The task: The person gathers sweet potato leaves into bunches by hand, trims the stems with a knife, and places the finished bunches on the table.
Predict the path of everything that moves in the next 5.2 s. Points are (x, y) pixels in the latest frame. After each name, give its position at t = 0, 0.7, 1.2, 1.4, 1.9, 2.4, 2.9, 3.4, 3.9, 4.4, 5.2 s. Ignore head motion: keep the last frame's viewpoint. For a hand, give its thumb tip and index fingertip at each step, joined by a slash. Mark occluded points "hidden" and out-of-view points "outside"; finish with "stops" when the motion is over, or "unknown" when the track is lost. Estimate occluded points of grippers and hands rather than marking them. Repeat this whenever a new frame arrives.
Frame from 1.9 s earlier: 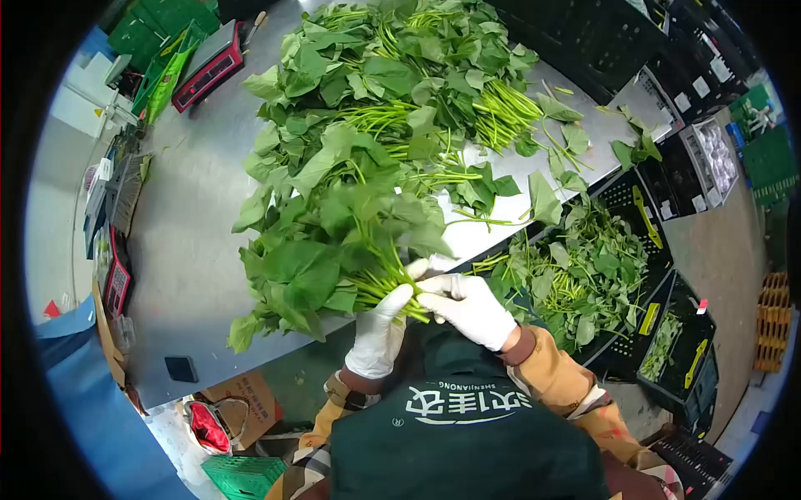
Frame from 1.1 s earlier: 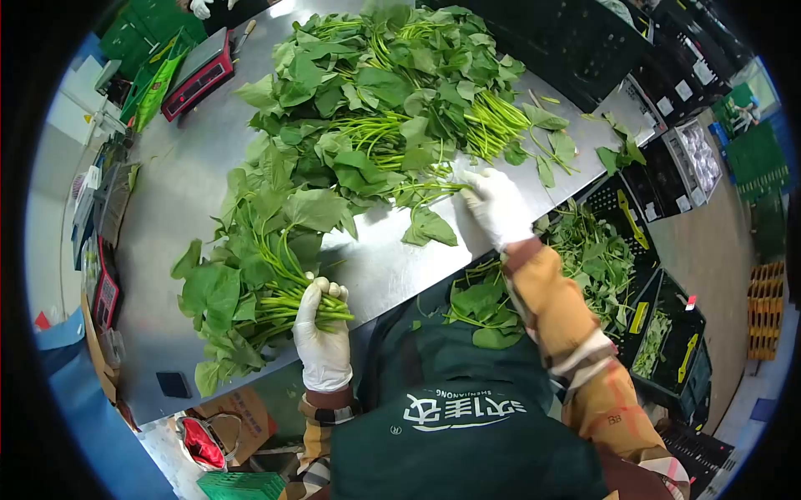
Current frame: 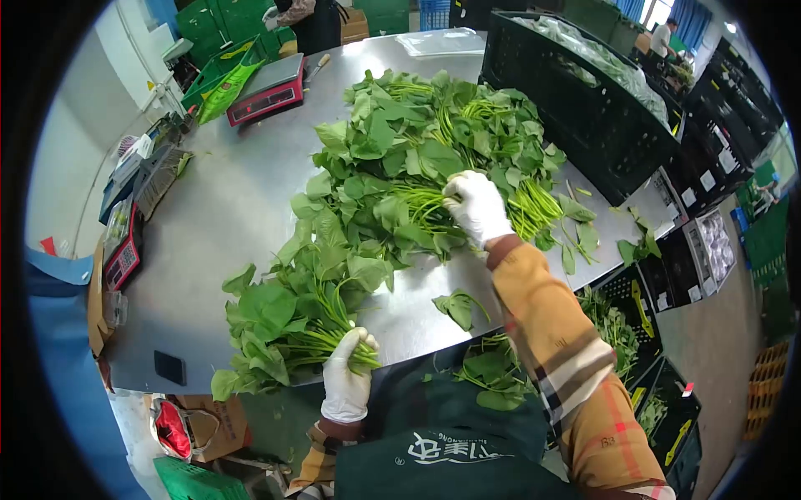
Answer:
large bunch of sweet potato leaves: (294, 319) (299, 330) (327, 322) (340, 320) (352, 314) (356, 308) (364, 307) (364, 303) (231, 303) (290, 303) (292, 306)
handful of sweet potato stems: (419, 203) (440, 230) (485, 222) (404, 264) hidden hidden hidden hidden hidden hidden hidden
handful of sweet potato stems: hidden hidden hidden hidden hidden hidden hidden hidden hidden (416, 228) (516, 212)
left hand: (353, 334)/(354, 327) (361, 341)/(360, 332) (391, 338)/(390, 328) (421, 342)/(421, 331) (414, 339)/(424, 325) (406, 323)/(420, 312) (418, 319)/(426, 311) (413, 334)/(421, 319) (310, 343)/(297, 304) (317, 336)/(324, 319) (339, 339)/(347, 315)
right hand: (447, 198)/(448, 189) (489, 257)/(489, 248) (493, 292)/(495, 289) (444, 336)/(451, 328) (437, 352)/(438, 333) (433, 349)/(438, 335) (493, 345)/(505, 335) (427, 341)/(435, 305) (469, 258)/(474, 238) (455, 242)/(458, 232) (533, 272)/(525, 273)

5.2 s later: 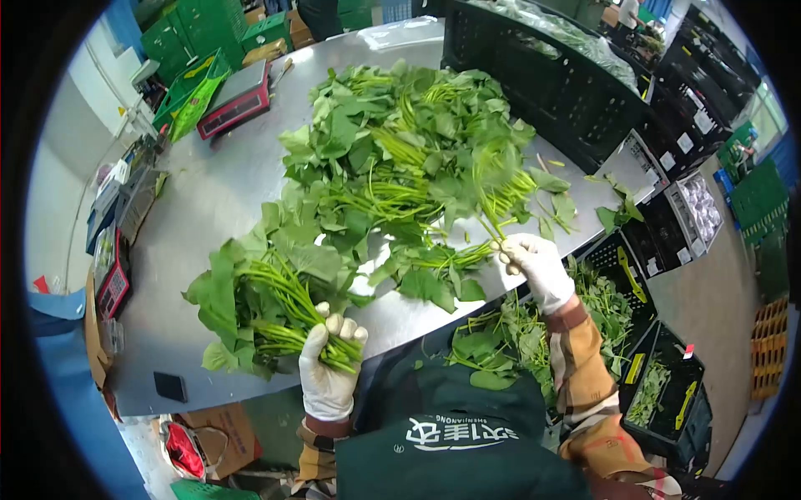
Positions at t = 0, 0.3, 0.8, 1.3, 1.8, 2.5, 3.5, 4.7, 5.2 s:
large bunch of sweet potato leaves: (269, 302) (293, 297) (285, 286) (307, 297) (329, 285) (316, 295) (270, 290) (329, 286) (253, 298)
handful of sweet potato stems: (482, 187) (463, 159) hidden hidden hidden hidden hidden hidden hidden
left hand: (316, 330)/(323, 306) (364, 330)/(362, 307) (368, 329)/(361, 309) (391, 338)/(388, 325) (398, 339)/(393, 316) (390, 327)/(378, 310) (321, 335)/(316, 304) (394, 330)/(388, 312) (299, 318)/(302, 304)
right hand: (506, 246)/(498, 248) (501, 266)/(485, 267) (473, 259)/(465, 261) (420, 311)/(417, 297) (415, 308)/(405, 308) (399, 311)/(409, 301) (499, 262)/(495, 250) (418, 343)/(424, 333) (465, 280)/(479, 243)

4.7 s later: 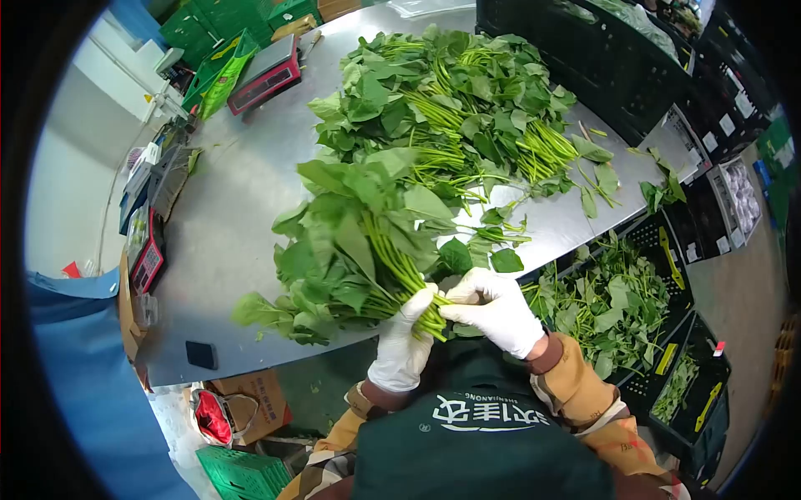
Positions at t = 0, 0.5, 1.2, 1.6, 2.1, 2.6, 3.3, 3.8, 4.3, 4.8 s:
large bunch of sweet potato leaves: (357, 250) (283, 263) (249, 269) (238, 290) (241, 295) (238, 291) (269, 267) (233, 301) (225, 308) (242, 295)
handful of sweet potato stems: hidden hidden (419, 196) (411, 194) (388, 182) (430, 155) hidden hidden hidden hidden
left hand: (424, 298)/(418, 279) (325, 284)/(328, 269) (313, 286)/(316, 274) (305, 299)/(308, 290) (320, 303)/(322, 294) (328, 302)/(329, 289) (383, 307)/(381, 281) (283, 317)/(282, 313) (281, 327)/(278, 324) (280, 320)/(277, 317)
right hand: (447, 313)/(455, 302) (502, 248)/(517, 209) (515, 222)/(514, 209) (479, 201)/(475, 203) (456, 217)/(455, 219) (522, 200)/(515, 206) (422, 314)/(421, 305) (447, 289)/(442, 287) (453, 281)/(450, 282) (457, 282)/(452, 283)

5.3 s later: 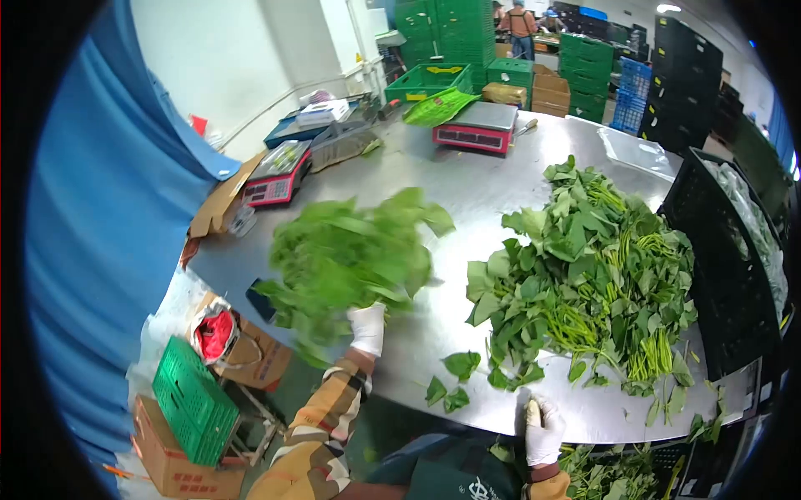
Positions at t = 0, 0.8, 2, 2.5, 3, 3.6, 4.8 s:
large bunch of sweet potato leaves: (348, 260) (378, 177) (388, 195) stops
sweet potato leaf sprig: hidden hidden hidden (574, 328) (538, 369) (512, 348) (573, 354)
left hand: (383, 299)/(381, 297) (402, 190)/(403, 192) (498, 417)/(502, 390) (500, 416)/(505, 395) (525, 404)/(529, 401) (531, 385)/(533, 385) (562, 407)/(565, 398)
right hand: (531, 408)/(533, 400) (522, 397)/(525, 385) (565, 381)/(568, 373) (574, 376)/(575, 369) (529, 427)/(531, 418) (610, 420)/(603, 410) (570, 424)/(554, 425)

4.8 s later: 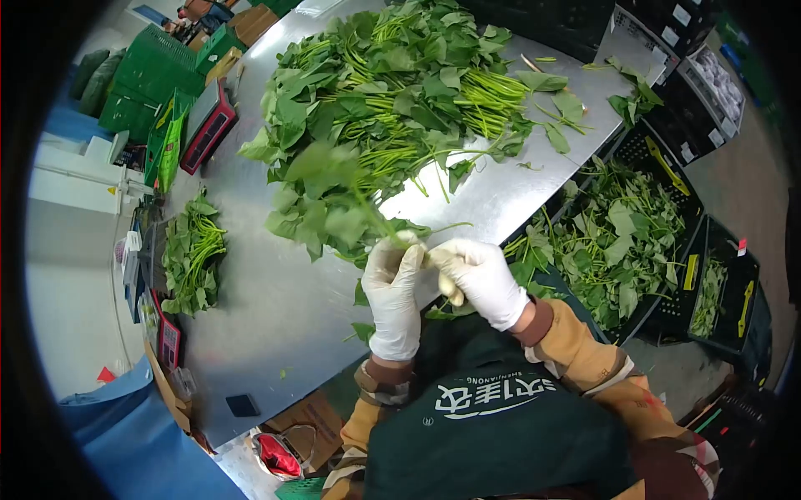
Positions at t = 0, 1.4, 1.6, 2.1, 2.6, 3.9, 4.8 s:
knife with wooden handle: (536, 69) (536, 69) (536, 69) (536, 69) (536, 69) (536, 69) (631, 116)
sweet potato leaf sprig: (357, 203) (344, 260) (351, 257) (378, 229) (340, 283) (368, 266) (457, 166)
left hand: (411, 249)/(409, 236) (333, 264)/(338, 257) (366, 260)/(371, 255) (418, 267)/(415, 268) (378, 274)/(380, 264) (453, 276)/(450, 273) (474, 161)/(468, 149)
right hand: (438, 254)/(429, 268) (448, 245)/(437, 235) (409, 271)/(400, 260) (415, 303)/(423, 306) (429, 271)/(426, 272) (507, 289)/(493, 280) (624, 146)/(620, 139)

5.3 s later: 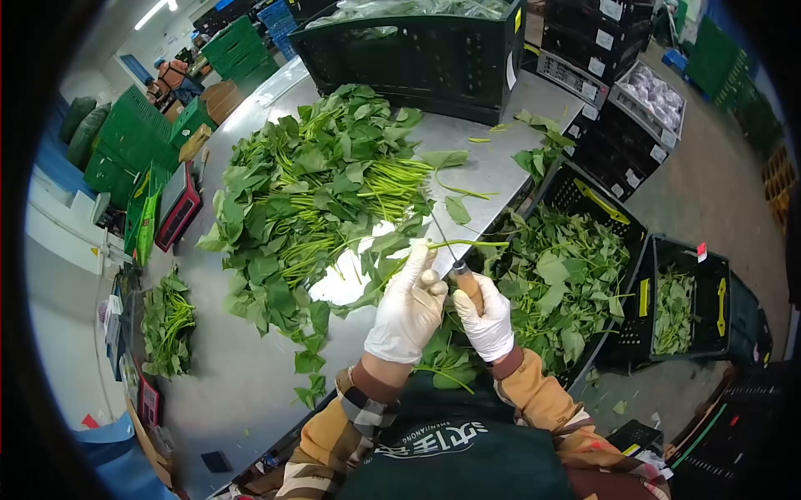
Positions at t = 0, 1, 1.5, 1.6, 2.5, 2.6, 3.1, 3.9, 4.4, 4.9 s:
knife with wooden handle: (457, 262) (417, 188) (430, 207) stops
sweet potato leaf sprig: (394, 256) (262, 374) (282, 378) (282, 379) (284, 381) (283, 379) (281, 385) (260, 397) (249, 385) (283, 385)
handful of sweet potato stems: hidden (269, 272) (278, 276) (273, 286) (255, 295) (265, 304) (219, 254) (246, 348) (233, 359) (255, 337)
left hand: (416, 249)/(423, 244) (273, 358)/(280, 351) (290, 359)/(302, 345) (290, 359)/(302, 345) (291, 360)/(305, 345) (290, 359)/(304, 345) (289, 362)/(299, 350) (287, 360)/(292, 350) (258, 363)/(257, 357) (321, 363)/(319, 346)
right hand: (454, 294)/(463, 277) (395, 228)/(398, 213) (319, 248)/(321, 240) (318, 264)/(322, 256) (320, 293)/(324, 292) (330, 285)/(332, 285) (327, 291)/(326, 287) (315, 372)/(310, 346) (500, 210)/(459, 208) (345, 350)/(341, 339)

